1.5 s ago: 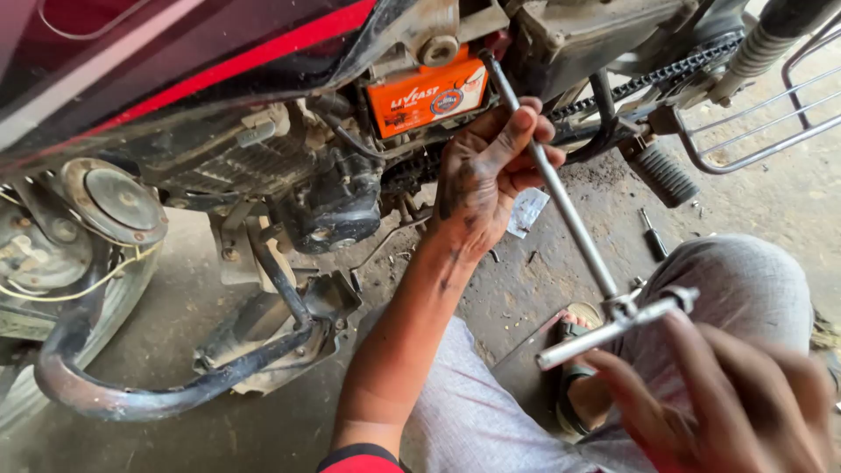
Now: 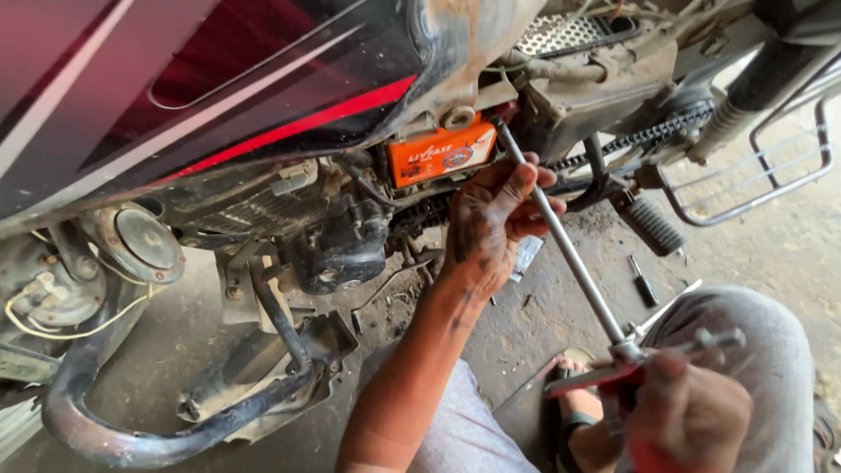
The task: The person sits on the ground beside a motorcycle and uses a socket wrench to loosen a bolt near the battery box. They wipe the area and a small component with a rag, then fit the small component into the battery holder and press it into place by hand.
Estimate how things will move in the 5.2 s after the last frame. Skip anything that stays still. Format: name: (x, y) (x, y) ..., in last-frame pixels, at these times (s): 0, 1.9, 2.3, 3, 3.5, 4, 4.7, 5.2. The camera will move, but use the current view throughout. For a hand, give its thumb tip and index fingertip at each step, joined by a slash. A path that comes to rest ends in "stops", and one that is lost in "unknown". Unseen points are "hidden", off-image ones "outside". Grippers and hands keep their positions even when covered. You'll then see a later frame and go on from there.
T-handle socket wrench: (573, 260) (564, 256) (552, 248) (562, 253) (573, 243) (577, 271) (612, 349) (489, 273)
left hand: (524, 171)/(537, 161) (519, 169)/(532, 154) (521, 167)/(532, 153) (528, 168)/(543, 156) (538, 172)/(549, 160) (482, 150)/(510, 160) (464, 148)/(480, 173) (419, 182)/(419, 162)
right hand: (642, 365)/(646, 368) (703, 291)/(589, 258) (582, 338)/(607, 277) (617, 349)/(592, 320) (651, 330)/(633, 298) (720, 391)/(719, 356) (706, 388)/(677, 370) (551, 338)/(554, 299)

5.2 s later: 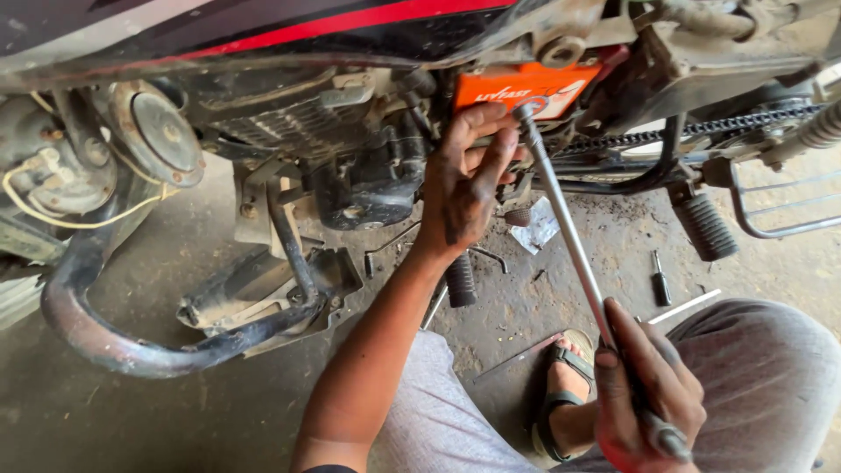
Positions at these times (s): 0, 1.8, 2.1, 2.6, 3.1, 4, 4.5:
T-handle socket wrench: (576, 256) hidden (504, 368) (489, 353) stops
metal battery bracket with wired component: hidden (513, 173) (515, 175) (512, 182) (530, 209) (568, 232) (548, 196)
left hand: (507, 133)/(505, 112) (483, 147)/(485, 153) (510, 193)/(488, 185) (462, 148)/(464, 151) (490, 153)/(496, 153) (542, 188)/(551, 206) (568, 190)/(557, 192)

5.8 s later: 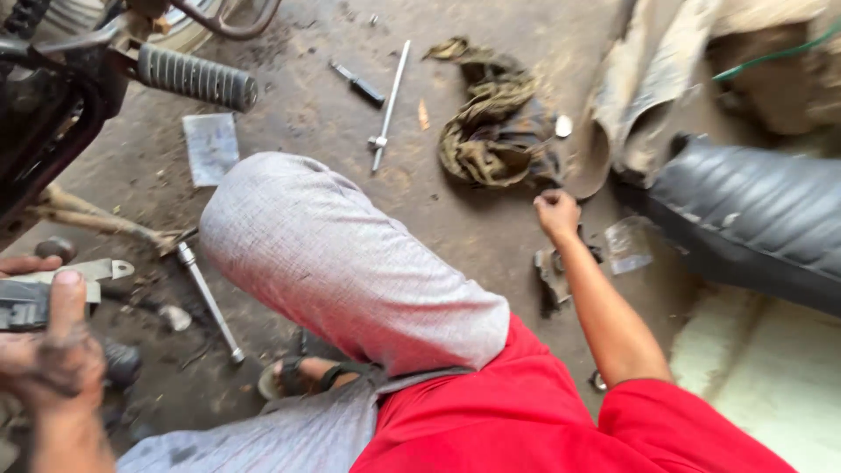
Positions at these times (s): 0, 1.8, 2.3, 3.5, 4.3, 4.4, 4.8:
metal battery bracket with wired component: (55, 292) outside hidden hidden outside outside outside
dirty dark rag: (499, 125) hidden (6, 387) (97, 363) (95, 397) (44, 366) (96, 296)
left hand: (75, 283)/(58, 274) (56, 330)/outside (21, 383)/outside (108, 322)/(66, 313) (70, 373)/outside (93, 363)/(36, 349) (32, 400)/outside

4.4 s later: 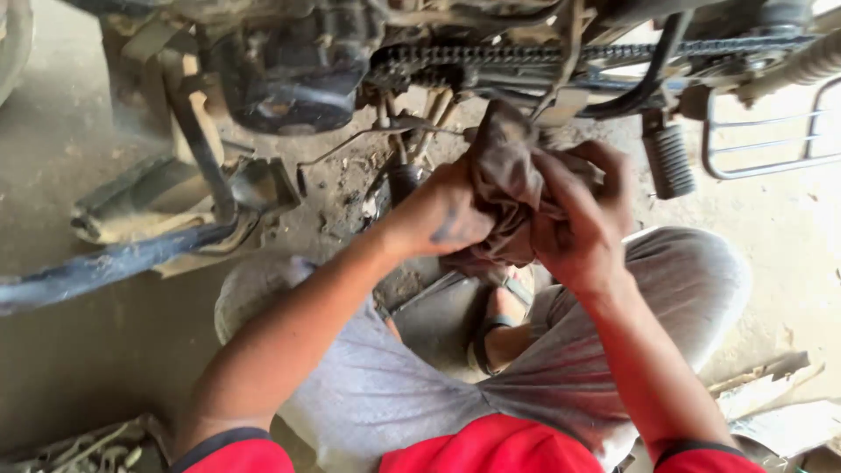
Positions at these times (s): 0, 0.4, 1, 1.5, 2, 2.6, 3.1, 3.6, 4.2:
metal battery bracket with wired component: (559, 112) (491, 162) (511, 159) (525, 157) (521, 179) (532, 164) (532, 176) (530, 146) (500, 162)
dirty dark rag: (506, 191) (604, 210) (507, 256) (509, 233) (578, 282) (576, 307) (547, 308) (501, 254) (535, 303)
left hand: (495, 211)/(509, 177) (494, 202)/(495, 122) (464, 153)/(505, 156) (445, 132)/(523, 147) (496, 128)/(552, 144) (514, 126)/(557, 148) (517, 127)/(557, 127) (514, 132)/(536, 138) (475, 116)/(506, 104)
right hand: (540, 195)/(535, 150) (618, 178)/(635, 148) (520, 229)/(511, 209) (498, 252)/(501, 222) (582, 259)/(601, 210) (581, 234)/(578, 212) (593, 279)/(588, 268) (511, 257)/(524, 257) (590, 292)/(581, 292)

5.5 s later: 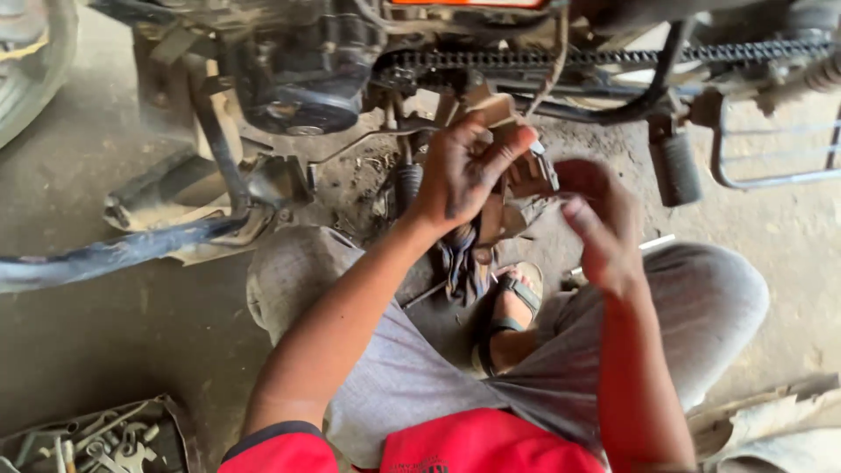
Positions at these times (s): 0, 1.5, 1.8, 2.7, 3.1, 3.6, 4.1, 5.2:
metal battery bracket with wired component: (515, 164) (515, 189) (510, 186) (508, 180) (501, 178) (495, 178) (498, 170) (504, 214)
left hand: (526, 135)/(518, 134) (548, 97)/(514, 127) (540, 103)/(504, 137) (512, 96)/(496, 126) (522, 137)/(485, 166) (492, 149)/(493, 151) (493, 122)/(484, 146) (533, 181)/(499, 172)
right hand: (550, 203)/(557, 168) (558, 157)/(511, 148) (557, 171)/(516, 172) (559, 161)/(520, 156) (563, 189)/(524, 164) (513, 235)/(508, 172) (492, 233)/(510, 163) (529, 237)/(510, 209)

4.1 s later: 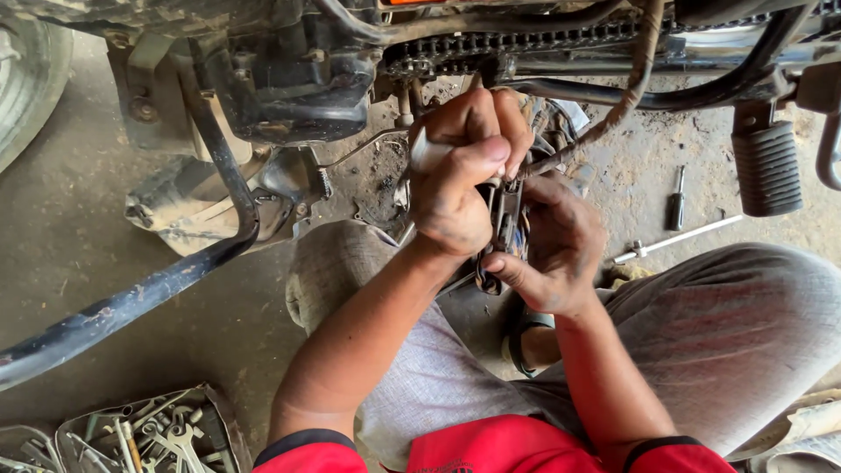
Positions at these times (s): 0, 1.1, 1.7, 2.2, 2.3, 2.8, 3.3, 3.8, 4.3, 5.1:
metal battery bracket with wired component: (499, 200) (507, 248) (485, 227) (466, 208) (469, 209) (470, 187) (533, 167) (553, 197) (547, 178) (551, 196)
left hand: (487, 150)/(481, 172) (531, 247)/(496, 212) (512, 186)/(468, 193) (508, 175)/(471, 184) (509, 173)/(471, 184) (499, 138)/(448, 181) (559, 138)/(496, 133) (536, 140)/(508, 141) (536, 126)/(498, 132) (519, 183)/(507, 143)
right hand: (493, 273)/(517, 180) (542, 263)/(522, 222) (503, 272)/(516, 196) (515, 223)/(515, 223) (513, 224)/(518, 230) (494, 244)/(518, 207) (599, 175)/(543, 161) (593, 165)/(545, 165) (597, 158)/(537, 173) (602, 172)/(531, 191)

